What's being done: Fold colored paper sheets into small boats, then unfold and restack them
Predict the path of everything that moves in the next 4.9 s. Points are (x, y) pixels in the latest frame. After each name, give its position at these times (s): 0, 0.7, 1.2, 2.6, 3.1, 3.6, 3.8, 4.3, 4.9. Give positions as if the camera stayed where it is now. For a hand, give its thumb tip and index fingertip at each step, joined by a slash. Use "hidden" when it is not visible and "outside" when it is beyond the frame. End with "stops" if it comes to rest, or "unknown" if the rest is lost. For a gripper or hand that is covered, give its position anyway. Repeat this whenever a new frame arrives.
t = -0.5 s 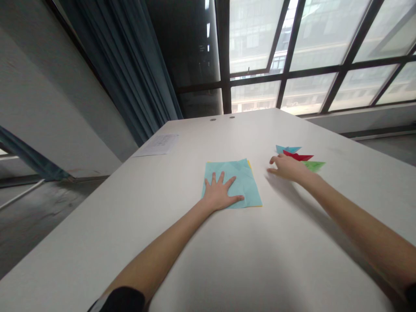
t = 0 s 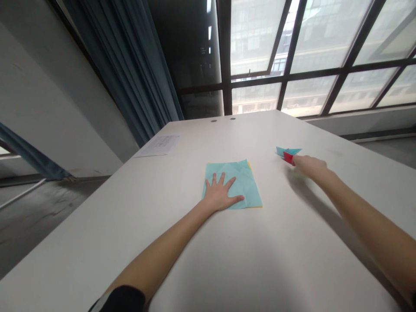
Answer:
green origami paper: (284, 171) (234, 179) (240, 183) (242, 184) (242, 183) (242, 185) (240, 183) (235, 180) (231, 177)
left hand: (243, 198)/(234, 177) (236, 170)/(233, 166) (238, 170)/(242, 170) (235, 169)/(239, 182) (240, 186)/(239, 171) (240, 180)/(239, 181) (237, 176)/(234, 181) (230, 172)/(230, 176) (227, 172)/(225, 177)
right hand: (298, 169)/(295, 168) (251, 185)/(244, 184) (242, 182)/(243, 182) (249, 176)/(250, 179) (252, 164)/(254, 168) (249, 164)/(251, 169) (245, 173)/(243, 169) (243, 191)/(244, 180) (246, 181)/(243, 181)

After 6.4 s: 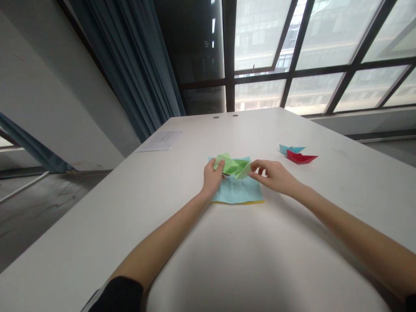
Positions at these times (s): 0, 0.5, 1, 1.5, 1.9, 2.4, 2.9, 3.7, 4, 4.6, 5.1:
green origami paper: (233, 167) (234, 167) (238, 175) (250, 180) (254, 183) (252, 177) (257, 179) (229, 177) (232, 186) (235, 183) (238, 179)
left hand: (224, 160)/(224, 164) (220, 159)/(221, 161) (230, 161)/(229, 166) (244, 168)/(238, 166) (239, 169)/(236, 164) (227, 160)/(224, 164) (244, 173)/(240, 177) (207, 159)/(205, 159) (214, 169)/(214, 163) (205, 167)/(213, 169) (240, 192)/(238, 177)
right hand: (251, 174)/(250, 172) (258, 177)/(258, 178) (257, 166)/(253, 171) (253, 172)/(251, 175) (260, 160)/(260, 162) (263, 158)/(259, 158) (262, 154)/(258, 160) (260, 170)/(267, 167) (259, 191)/(247, 184) (269, 202)/(251, 190) (263, 200)/(252, 184)

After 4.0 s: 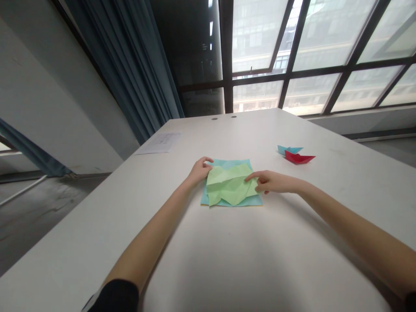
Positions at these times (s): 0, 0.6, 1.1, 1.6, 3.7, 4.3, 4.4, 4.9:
green origami paper: (231, 185) (236, 181) (240, 177) (242, 177) (233, 186) stops
red origami paper: (298, 159) (298, 159) (298, 159) (298, 159) (301, 155) (246, 168) (242, 172) (245, 176)
left hand: (214, 170)/(214, 164) (205, 168)/(213, 169) (239, 192)/(238, 177) (235, 191)/(230, 172) unknown
right hand: (258, 190)/(247, 183) (268, 201)/(251, 189) (262, 199)/(251, 184) (253, 186)/(255, 184) (288, 164)/(289, 166) (258, 179)/(246, 182) (256, 184)/(246, 187) (249, 177)/(247, 177)

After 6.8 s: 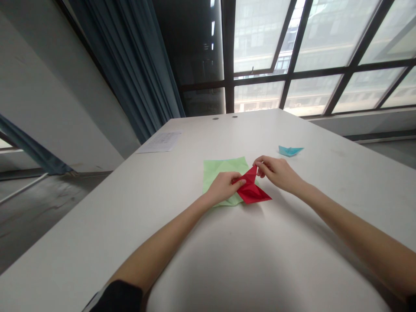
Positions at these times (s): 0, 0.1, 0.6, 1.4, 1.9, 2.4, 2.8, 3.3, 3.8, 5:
red origami paper: (251, 188) (250, 186) (244, 180) (233, 170) (235, 166) (245, 172) (251, 177) (252, 176) (242, 162) (246, 179)
left hand: (244, 181)/(240, 188) (242, 179)/(238, 186) (238, 174)/(234, 182) (224, 167)/(226, 170) (219, 163)/(221, 164) (236, 164)/(233, 171) (244, 167)/(236, 167) (241, 170)/(237, 170) (228, 167)/(225, 165) (232, 164)/(228, 163)
right hand: (258, 164)/(255, 168) (259, 163)/(255, 167) (250, 185)/(250, 183) (252, 184)/(248, 186) (255, 170)/(253, 163) (254, 173)/(252, 170) (253, 173)/(245, 168) (257, 166)/(249, 161) (261, 160)/(255, 164) (253, 168)/(251, 167)

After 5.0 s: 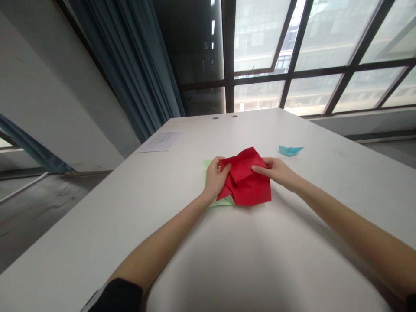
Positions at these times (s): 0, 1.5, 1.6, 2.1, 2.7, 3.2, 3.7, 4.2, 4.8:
red origami paper: (246, 179) (248, 168) (252, 174) (259, 193) (262, 182) (263, 176) (250, 166) (242, 172) (258, 194)
left hand: (232, 164)/(228, 163) (238, 175)/(237, 175) (239, 179)/(238, 180) (249, 179)/(245, 175) (248, 185)/(246, 179) (245, 185)/(245, 185) (237, 170)/(237, 174) (229, 159)/(227, 165) (245, 175)/(242, 172)
right hand: (253, 168)/(250, 167) (259, 165)/(263, 143) (259, 164)/(257, 145) (257, 167)/(252, 168) (261, 163)/(257, 165) (263, 161)/(260, 162) (259, 168)/(253, 163) (257, 174)/(259, 181) (259, 168)/(259, 169)

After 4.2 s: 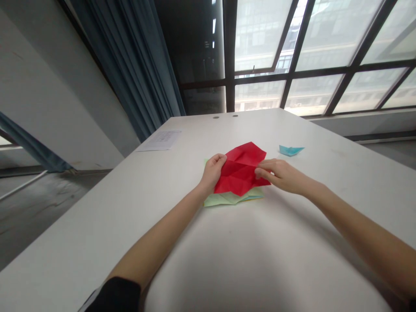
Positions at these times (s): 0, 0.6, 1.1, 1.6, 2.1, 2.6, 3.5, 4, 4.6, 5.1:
red origami paper: (241, 170) (257, 191) (257, 199) (236, 174) (234, 167) (232, 178) stops
blue paper boat: (291, 151) (291, 151) (291, 151) (291, 151) (291, 151) (291, 151) (291, 151) (291, 151) (275, 153) (247, 167)
left hand: (229, 157)/(226, 162) (244, 173)/(241, 170) (246, 175)/(246, 181) (221, 153)/(223, 159) (212, 154)/(211, 140) (212, 167)/(210, 150) (232, 183)/(225, 171) (240, 194)/(233, 174) unknown
right hand: (256, 172)/(258, 179) (258, 166)/(258, 167) (255, 165)/(251, 160) (256, 176)/(255, 159) (254, 176)/(251, 176) (254, 190)/(249, 185) (254, 194)/(247, 184) (257, 179)/(253, 170) (271, 160)/(272, 159) (254, 175)/(250, 178)

